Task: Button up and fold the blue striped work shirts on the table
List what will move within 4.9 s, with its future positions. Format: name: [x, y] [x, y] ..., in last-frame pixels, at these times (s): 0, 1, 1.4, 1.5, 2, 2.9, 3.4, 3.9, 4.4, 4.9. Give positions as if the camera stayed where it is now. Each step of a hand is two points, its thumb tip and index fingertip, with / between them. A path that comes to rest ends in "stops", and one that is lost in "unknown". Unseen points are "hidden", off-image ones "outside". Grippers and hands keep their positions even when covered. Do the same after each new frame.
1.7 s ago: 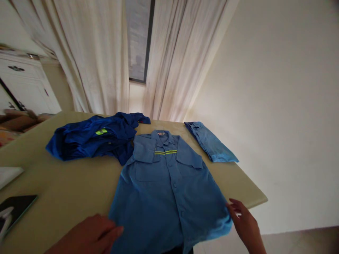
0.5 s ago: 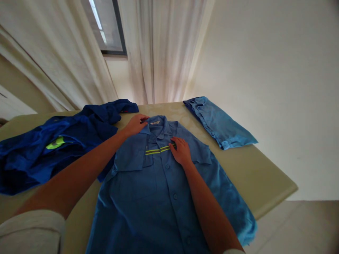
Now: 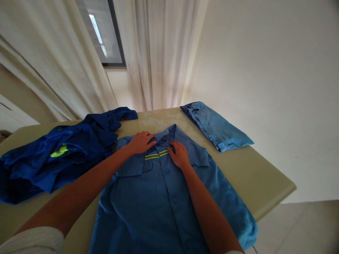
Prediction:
light blue work shirt with thin yellow stripes: [167, 189] [165, 183] [164, 183] [164, 184] [161, 194] [163, 197] [164, 194] [168, 192] [175, 219] [157, 167]
left hand: [155, 142]/[154, 138] [144, 144]/[150, 140] [146, 142]/[146, 135] [145, 143]/[145, 135] [142, 142]/[146, 138] [159, 151]/[157, 145] [155, 185]/[157, 171] outside outside [121, 162]/[121, 155]
right hand: [170, 147]/[169, 144] [172, 139]/[164, 134] [160, 136]/[165, 128] [160, 136]/[164, 128] [224, 181]/[228, 170] [247, 220]/[248, 207] [259, 232]/[258, 222] [246, 236]/[245, 235] [316, 222]/[289, 208] [194, 143]/[194, 140]

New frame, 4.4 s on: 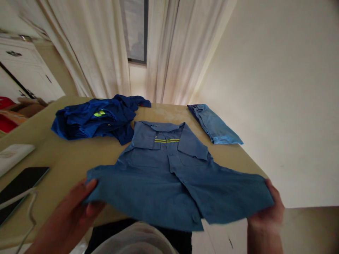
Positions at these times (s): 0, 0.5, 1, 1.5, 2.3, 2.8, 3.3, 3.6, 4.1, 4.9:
light blue work shirt with thin yellow stripes: [172, 171] [161, 144] [161, 148] [161, 146] [160, 146] [162, 146] [203, 152] [229, 120] [210, 117] [210, 122]
left hand: [95, 182]/[99, 190] [140, 129]/[138, 127] [155, 127]/[154, 124] [152, 127]/[152, 126] [156, 129]/[153, 122] [152, 130]/[153, 127] [193, 139]/[191, 139] unknown
right hand: [264, 180]/[252, 176] [194, 130]/[194, 129] [184, 133]/[178, 126] [181, 133]/[176, 128] [181, 131]/[180, 126] [187, 139]/[183, 136] unknown

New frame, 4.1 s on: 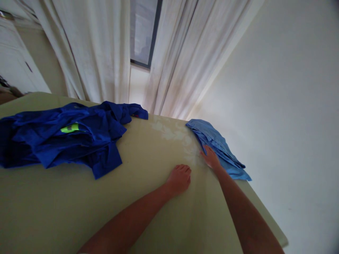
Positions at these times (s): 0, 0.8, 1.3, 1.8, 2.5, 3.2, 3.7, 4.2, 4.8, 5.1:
dark blue work shirt with neon stripe: [58, 135] [58, 135] [58, 135] [58, 135] [66, 122] [175, 131] [180, 179] [173, 181] [204, 202] [234, 234]
crumpled dark blue work shirt: [117, 116] [117, 116] [117, 116] [117, 116] [117, 116] [117, 116] [103, 131] [81, 130] [46, 128] [46, 128]
left hand: [190, 178]/[191, 175] [190, 179]/[190, 174] [192, 180]/[189, 173] [191, 179]/[190, 173] [62, 84]/[60, 96] [147, 48]/[138, 40] [128, 135]/[124, 121] unknown
right hand: [202, 151]/[204, 146] [234, 163]/[234, 159] unknown

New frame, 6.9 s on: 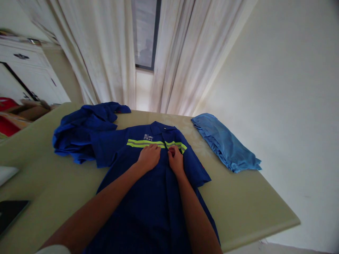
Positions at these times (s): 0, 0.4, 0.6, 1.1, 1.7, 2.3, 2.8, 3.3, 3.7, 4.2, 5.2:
dark blue work shirt with neon stripe: [159, 183] [156, 180] [155, 180] [153, 184] [154, 189] [154, 188] [154, 187] [155, 186] [155, 187] [153, 183] [155, 183]
left hand: [158, 153]/[158, 154] [161, 155]/[169, 150] [160, 154]/[169, 150] [162, 153]/[168, 151] [161, 161]/[168, 158] [163, 159]/[167, 157] [163, 160]/[166, 159] [162, 158]/[166, 157] [161, 158]/[166, 157] [164, 146]/[166, 141] [163, 161]/[168, 162]
right hand: [170, 152]/[168, 149] [166, 154]/[167, 152] [168, 153]/[167, 154] [169, 153]/[169, 154] [170, 160]/[170, 159] [170, 159]/[169, 158] [169, 159]/[170, 158] [168, 159]/[167, 159] [169, 156]/[168, 158] [166, 158]/[168, 154] [175, 165]/[169, 164]

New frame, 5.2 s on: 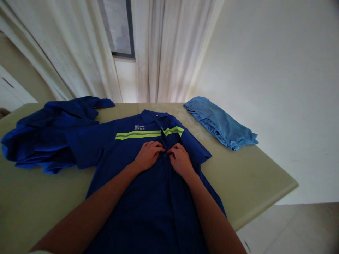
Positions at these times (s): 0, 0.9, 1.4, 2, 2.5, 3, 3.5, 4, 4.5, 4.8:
dark blue work shirt with neon stripe: [154, 178] [153, 177] [153, 179] [149, 182] [147, 175] stops
left hand: [159, 152]/[165, 153] [162, 147]/[163, 149] [163, 147]/[163, 148] [163, 148]/[165, 146] [164, 147]/[163, 151] [163, 153]/[162, 154] [162, 152]/[162, 154] [162, 150]/[161, 153] [163, 151]/[160, 158] [162, 150]/[161, 157]
right hand: [173, 154]/[167, 154] [166, 151]/[163, 151] [165, 150]/[164, 152] [169, 154]/[167, 151] [172, 156]/[165, 155] [164, 156]/[164, 155] stops

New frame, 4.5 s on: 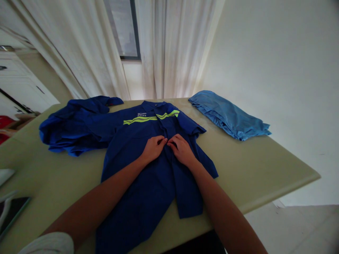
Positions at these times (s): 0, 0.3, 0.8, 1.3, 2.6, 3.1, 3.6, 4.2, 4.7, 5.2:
dark blue work shirt with neon stripe: [153, 162] [153, 162] [153, 162] [152, 157] [151, 146] [148, 143] [158, 161] [158, 170] [167, 191] [167, 177]
left hand: [167, 140]/[165, 147] [166, 139]/[165, 145] [167, 141]/[169, 144] [163, 148]/[165, 143] [173, 173]/[175, 161] [173, 159]/[172, 156] [211, 201]/[205, 190] outside/[115, 224] [107, 234]/[102, 208] outside/[188, 244]
right hand: [168, 144]/[167, 145] [167, 144]/[167, 145] [178, 144]/[172, 144] [168, 160]/[170, 157] unknown

